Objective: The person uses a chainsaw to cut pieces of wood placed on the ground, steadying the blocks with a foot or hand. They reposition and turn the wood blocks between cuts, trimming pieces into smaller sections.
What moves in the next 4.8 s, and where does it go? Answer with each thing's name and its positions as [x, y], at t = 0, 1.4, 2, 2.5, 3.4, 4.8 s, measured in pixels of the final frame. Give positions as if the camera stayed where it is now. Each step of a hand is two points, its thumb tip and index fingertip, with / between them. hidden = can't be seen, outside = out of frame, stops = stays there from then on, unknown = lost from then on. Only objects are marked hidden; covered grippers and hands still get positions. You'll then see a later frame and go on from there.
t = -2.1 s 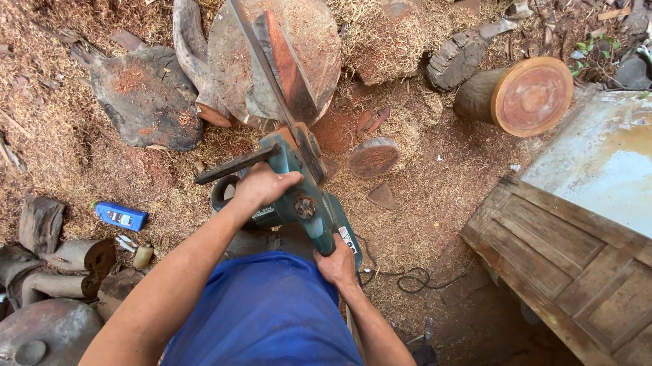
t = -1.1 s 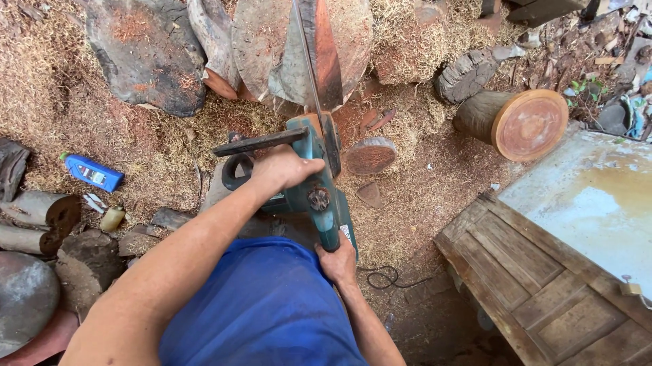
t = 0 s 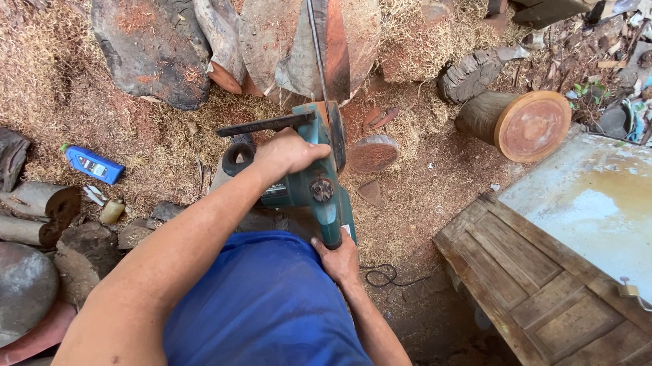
left hand: [326, 151]/[296, 151] [297, 174]/[297, 165] [293, 174]/[289, 167] [293, 172]/[289, 165] [293, 171]/[287, 162] [291, 164]/[287, 159]
right hand: [314, 240]/[328, 231] [319, 248]/[329, 241] [317, 247]/[332, 233] [316, 247]/[331, 233] [314, 247]/[335, 232] [315, 251]/[343, 234]

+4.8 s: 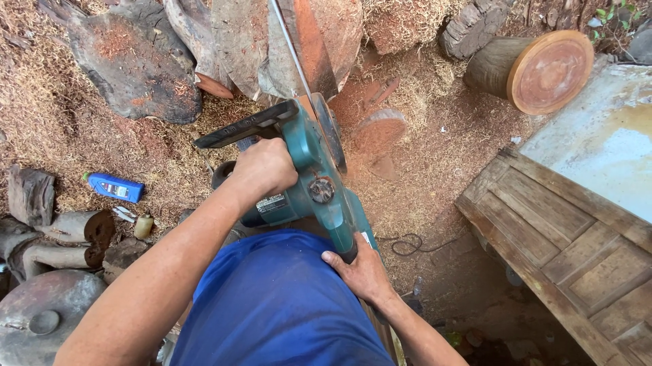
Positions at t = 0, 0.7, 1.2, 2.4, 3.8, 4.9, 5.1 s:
left hand: [282, 173]/[279, 166] [282, 170]/[279, 165] [282, 169]/[281, 163] [293, 176]/[291, 170] [288, 190]/[285, 181] [298, 187]/[291, 175] [298, 184]/[291, 173]
right hand: [321, 255]/[350, 231] [324, 259]/[350, 234] [324, 261]/[353, 237] [335, 258]/[353, 244] [332, 237]/[343, 227] [332, 219]/[339, 210] [333, 217]/[339, 209]

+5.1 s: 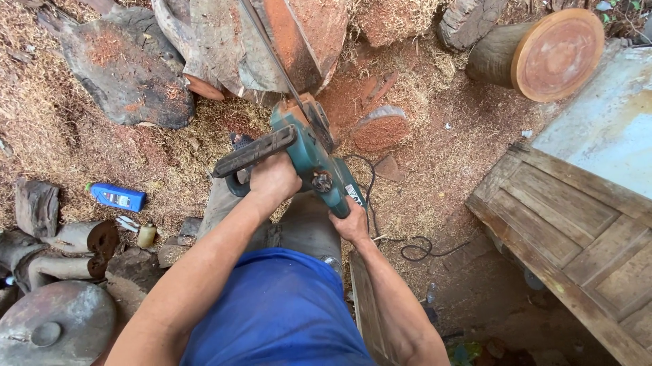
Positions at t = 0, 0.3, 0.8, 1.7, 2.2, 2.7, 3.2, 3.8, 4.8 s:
right hand: [331, 212]/[337, 203] [332, 211]/[338, 202] [332, 209]/[338, 201] [335, 212]/[342, 203] [335, 220]/[344, 211] [334, 220]/[342, 207] [331, 206]/[337, 194] stops

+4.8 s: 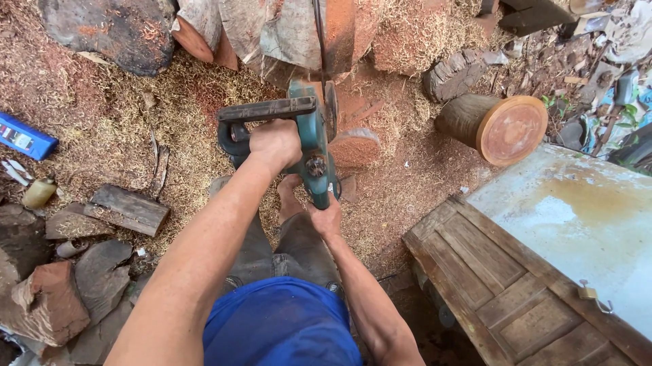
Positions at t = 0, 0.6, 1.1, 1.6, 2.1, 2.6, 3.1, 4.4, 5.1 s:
left hand: [286, 150]/[284, 143] [297, 150]/[293, 145] [329, 137]/[307, 153] [328, 134]/[306, 149] [325, 136]/[304, 148] [324, 137]/[301, 144] [323, 140]/[302, 144] [325, 134]/[300, 140] [322, 131]/[295, 136]

